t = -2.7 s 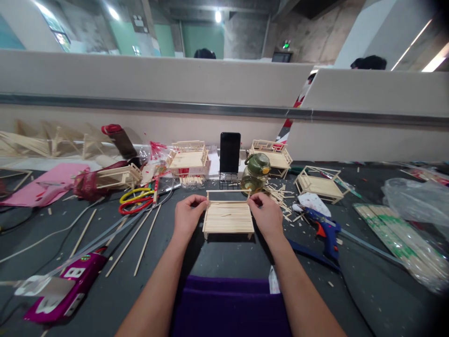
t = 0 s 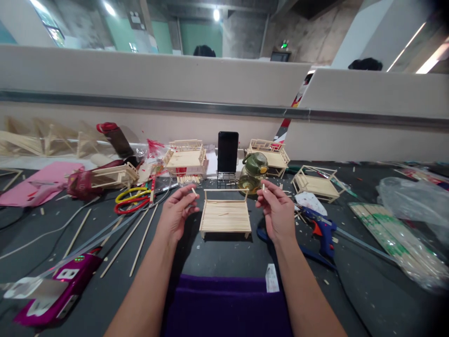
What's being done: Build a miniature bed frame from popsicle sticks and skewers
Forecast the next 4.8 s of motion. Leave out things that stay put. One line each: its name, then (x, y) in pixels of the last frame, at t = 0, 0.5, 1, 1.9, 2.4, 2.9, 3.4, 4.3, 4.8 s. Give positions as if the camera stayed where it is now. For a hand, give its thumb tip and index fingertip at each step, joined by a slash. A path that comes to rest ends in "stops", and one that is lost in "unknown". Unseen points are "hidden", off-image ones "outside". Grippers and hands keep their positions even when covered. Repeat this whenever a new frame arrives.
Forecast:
short wooden stick piece: (194, 192) (197, 192) (192, 190) (193, 192) (188, 191) (193, 191) (201, 197) hidden hidden
short wooden stick piece: (264, 186) (253, 192) (259, 192) (260, 188) (261, 188) (252, 194) (248, 197) hidden hidden
left hand: (198, 195)/(195, 186) (197, 194)/(193, 192) (194, 193)/(189, 190) (196, 192)/(192, 192) (198, 193)/(191, 185) (200, 193)/(194, 187) (203, 197)/(202, 198) (199, 203)/(206, 201) (202, 198)/(204, 195)
right hand: (264, 189)/(263, 181) (257, 192)/(261, 192) (260, 191)/(262, 189) (261, 190)/(259, 187) (262, 190)/(261, 187) (260, 191)/(260, 193) (250, 198)/(248, 200) stops

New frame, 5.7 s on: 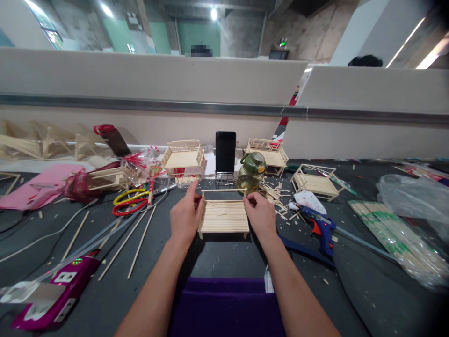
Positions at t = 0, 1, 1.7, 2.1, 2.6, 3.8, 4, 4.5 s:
left hand: (202, 199)/(198, 182) (203, 200)/(203, 199) stops

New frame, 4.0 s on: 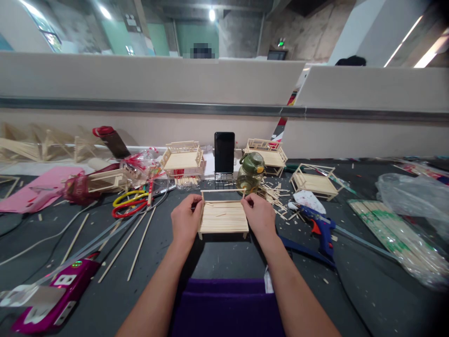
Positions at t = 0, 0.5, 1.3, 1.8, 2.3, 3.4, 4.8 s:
small bunch of short stick pieces: hidden hidden hidden hidden hidden (176, 194) (207, 245)
left hand: (202, 202)/(204, 201) (201, 203)/(203, 202) (201, 202)/(203, 202) (201, 202)/(204, 202) (201, 203)/(204, 202) (178, 194)/(180, 195) (208, 248)/(212, 244)
right hand: (245, 200)/(244, 205) (245, 200)/(244, 205) (245, 201)/(244, 205) (245, 200)/(244, 205) (245, 201)/(245, 206) (213, 208)/(213, 211) (221, 227)/(215, 233)

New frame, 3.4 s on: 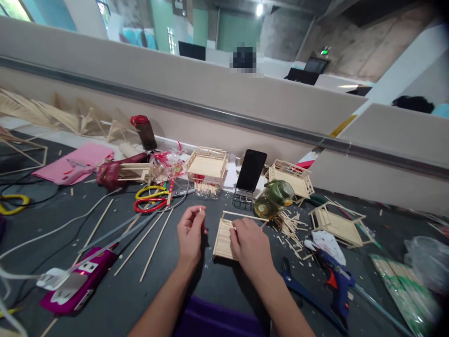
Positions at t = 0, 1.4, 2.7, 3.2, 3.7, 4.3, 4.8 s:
small bunch of short stick pieces: (202, 209) (227, 271) (236, 243) (242, 260) (245, 270) (241, 259) (246, 278)
left hand: (205, 211)/(205, 210) (231, 285)/(231, 275) (253, 252)/(249, 247) (271, 276)/(251, 235) (272, 290)/(254, 237) (266, 279)/(241, 234) (271, 302)/(240, 236)
right hand: (233, 230)/(233, 233) (245, 262)/(236, 265) (244, 259)/(241, 249) (261, 261)/(254, 264) (268, 266)/(258, 271) (276, 264)/(261, 266) (266, 277)/(258, 284)

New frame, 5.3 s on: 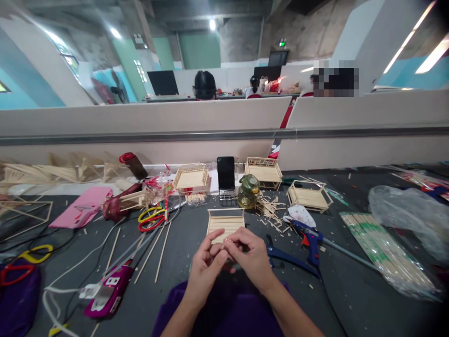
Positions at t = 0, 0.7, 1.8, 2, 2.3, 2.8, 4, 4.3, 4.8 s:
long wooden skewer: (149, 253) (149, 253) (149, 253) (149, 253) (149, 253) (159, 250) (208, 245) (271, 220) (318, 271)
small bunch of short stick pieces: (226, 246) (227, 241) hidden hidden hidden (228, 236) hidden hidden hidden
left hand: (229, 251)/(224, 231) (228, 247)/(233, 256) (176, 253)/(178, 254) (157, 253)/(157, 253) (151, 257)/(154, 256) (158, 259)/(160, 263) (212, 249)/(215, 248) (197, 244)/(195, 233) (190, 242)/(190, 233)
right hand: (226, 243)/(225, 246) (230, 245)/(227, 245) (229, 234)/(230, 241) (227, 233)/(229, 239) (228, 232)/(229, 237) (240, 229)/(238, 231) (212, 270)/(210, 272) (259, 248)/(261, 247) (274, 242)/(272, 237)

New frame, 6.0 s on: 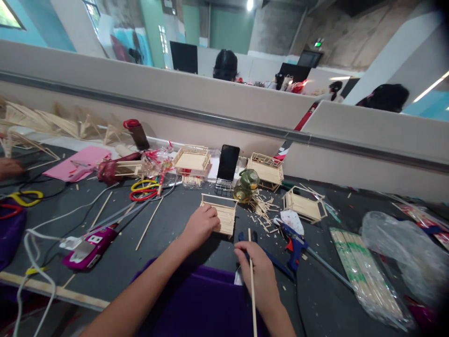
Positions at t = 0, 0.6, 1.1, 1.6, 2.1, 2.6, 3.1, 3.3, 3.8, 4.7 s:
long wooden skewer: (253, 284) (253, 270) (267, 257) (247, 229) (241, 227) (251, 231) (245, 226) (245, 227) (248, 227) (242, 231)
left hand: (219, 222)/(218, 227) (195, 206)/(196, 214) (210, 221)/(208, 221) (214, 224)/(215, 227) (216, 254)/(219, 250) (216, 252)/(216, 251) (218, 250)/(220, 244) (217, 250)/(218, 246) (213, 241)/(215, 244) (217, 247)/(219, 250)
right hand: (239, 249)/(233, 249) (244, 234)/(239, 235) (242, 222)/(240, 219) (227, 233)/(224, 235) (222, 238)/(222, 243) (219, 240)/(221, 246) (224, 237)/(224, 241) (223, 238)/(223, 242) (223, 237)/(222, 237) (225, 241)/(225, 239)

